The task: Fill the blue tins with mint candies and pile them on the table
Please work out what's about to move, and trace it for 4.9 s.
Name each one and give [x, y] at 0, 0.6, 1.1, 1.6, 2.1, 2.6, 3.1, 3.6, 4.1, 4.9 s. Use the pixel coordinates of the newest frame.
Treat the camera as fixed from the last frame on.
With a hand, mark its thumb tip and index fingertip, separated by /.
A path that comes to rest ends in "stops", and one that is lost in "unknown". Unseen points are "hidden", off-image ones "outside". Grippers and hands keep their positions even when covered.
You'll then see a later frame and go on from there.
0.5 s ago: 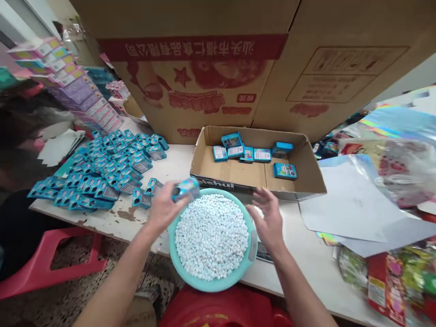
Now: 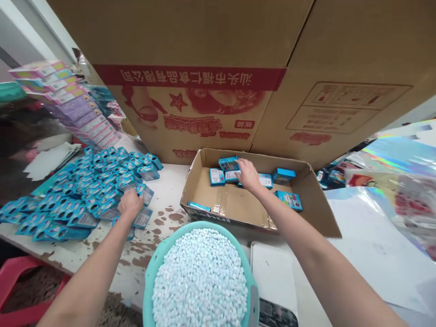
blue candy tin: [157, 209] [143, 195] stops
blue candy tin: [230, 163] [243, 184] [261, 290] [198, 294] [229, 317] [223, 322] [217, 315] [219, 312] [221, 314] [218, 319]
right hand: [235, 171]/[234, 162] [235, 191]/[241, 184] [263, 289]/[259, 267] [195, 295]/[210, 263] [222, 319]/[225, 292] [217, 316]/[224, 295] [216, 316]/[225, 292] [217, 310]/[226, 285] [220, 313]/[228, 284] [218, 316]/[227, 287]

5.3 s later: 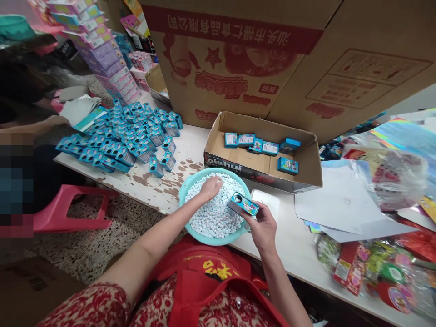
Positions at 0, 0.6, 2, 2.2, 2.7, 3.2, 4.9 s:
blue candy tin: [243, 206] [244, 208] [230, 199] [230, 200] [233, 200] [234, 199] [268, 203]
left hand: [226, 180]/[224, 181] [227, 188]/[222, 191] [230, 168]/[226, 173] [234, 170]/[229, 175] [239, 171]/[232, 175] [239, 168]/[231, 173] [223, 185]/[219, 187]
right hand: [242, 212]/[250, 203] [242, 211]/[250, 204] [228, 203]/[233, 195] [229, 203]/[234, 196] [233, 203]/[238, 196] [232, 204]/[239, 196] [284, 147]/[289, 149]

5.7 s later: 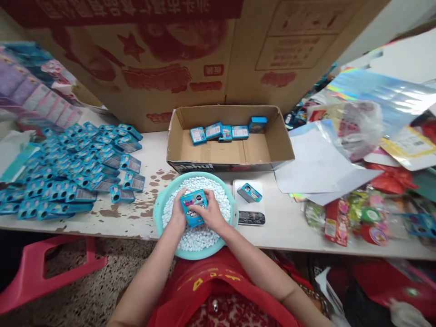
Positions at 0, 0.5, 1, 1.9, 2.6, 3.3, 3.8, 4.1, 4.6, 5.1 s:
blue candy tin: [194, 207] [205, 203] [207, 208] [205, 206] [214, 208] [222, 204] [206, 210] [206, 208] [205, 208] [209, 206]
left hand: [188, 187]/[192, 192] [195, 188]/[193, 190] [187, 183]/[186, 186] [192, 183]/[193, 185] [191, 182]/[192, 184] [204, 197]/[200, 199] [193, 184]/[190, 185] [189, 183]/[186, 185] [192, 183]/[186, 184] [194, 182]/[191, 186]
right hand: [192, 205]/[202, 190] [194, 213]/[205, 193] [201, 213]/[204, 201] [202, 211]/[204, 200] [212, 214]/[215, 201] [220, 208]/[225, 197] [203, 213]/[204, 203] [201, 212]/[204, 201] [202, 213]/[204, 202] [205, 212]/[207, 201]

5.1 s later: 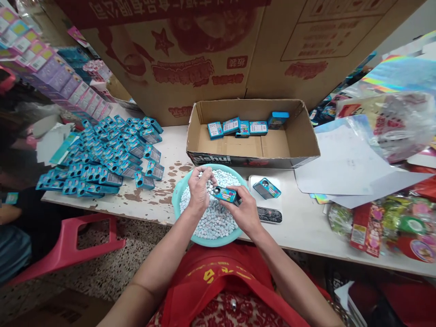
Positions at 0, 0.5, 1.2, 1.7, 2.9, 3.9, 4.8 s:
blue candy tin: [266, 188] [266, 188] [266, 188] [266, 188] [240, 191] [276, 190] [274, 193]
blue candy tin: [225, 194] [221, 193] [223, 194] [307, 218] [313, 221] stops
left hand: [213, 169]/[210, 173] [210, 164]/[211, 176] [206, 162]/[207, 174] [216, 189]/[213, 185] [214, 172]/[225, 175] [221, 177]/[223, 179] [217, 179]/[221, 179]
right hand: [221, 200]/[224, 190] [220, 197]/[222, 187] [221, 200]/[226, 189] [306, 221]/[318, 217] [236, 194]/[240, 185] [276, 195]/[284, 190] [297, 205]/[295, 203]

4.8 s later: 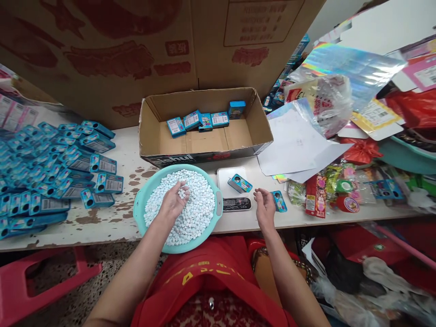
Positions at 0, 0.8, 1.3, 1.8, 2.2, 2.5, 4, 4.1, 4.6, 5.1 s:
blue candy tin: [240, 183] [238, 183] [195, 191] [169, 179] [124, 183] stops
blue candy tin: [279, 201] [279, 201] [279, 201] [279, 201] [271, 200] [237, 184] [212, 193] [205, 199] stops
left hand: [181, 182]/[185, 181] [192, 189]/[191, 188] [190, 198]/[188, 184] [157, 189]/[155, 189] [122, 187]/[119, 191] [149, 186]/[149, 187] [175, 170]/[176, 188] [180, 172]/[180, 188] [181, 170]/[185, 187] [180, 167]/[184, 187]
right hand: [259, 192]/[258, 189] [235, 187]/[242, 181] [195, 197]/[198, 189] [222, 193]/[236, 178] [268, 198]/[278, 198] [236, 187]/[241, 181] [206, 198]/[212, 188] [198, 202]/[202, 192] stops

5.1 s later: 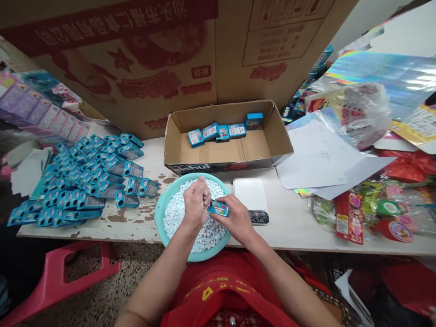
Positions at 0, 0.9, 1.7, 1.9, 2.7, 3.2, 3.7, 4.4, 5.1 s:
blue candy tin: [218, 208] [256, 190] stops
blue candy tin: [196, 138] [198, 133] [202, 241] [209, 237] [203, 216] [205, 213] [206, 210] [208, 204] [222, 206]
left hand: [201, 175]/[203, 193] [204, 131]/[199, 131] [202, 192]/[204, 184] [212, 194]/[211, 189] [183, 190]/[183, 192] [186, 184]/[187, 189] [190, 184]/[190, 187] [196, 181]/[196, 184] [212, 198]/[210, 196]
right hand: [212, 211]/[216, 201] [275, 193]/[287, 182] [196, 249]/[203, 233] [203, 242]/[209, 232] [196, 219]/[200, 209] [198, 218]/[202, 208] [201, 214]/[206, 203] [202, 208]/[206, 197] [216, 212]/[223, 201]

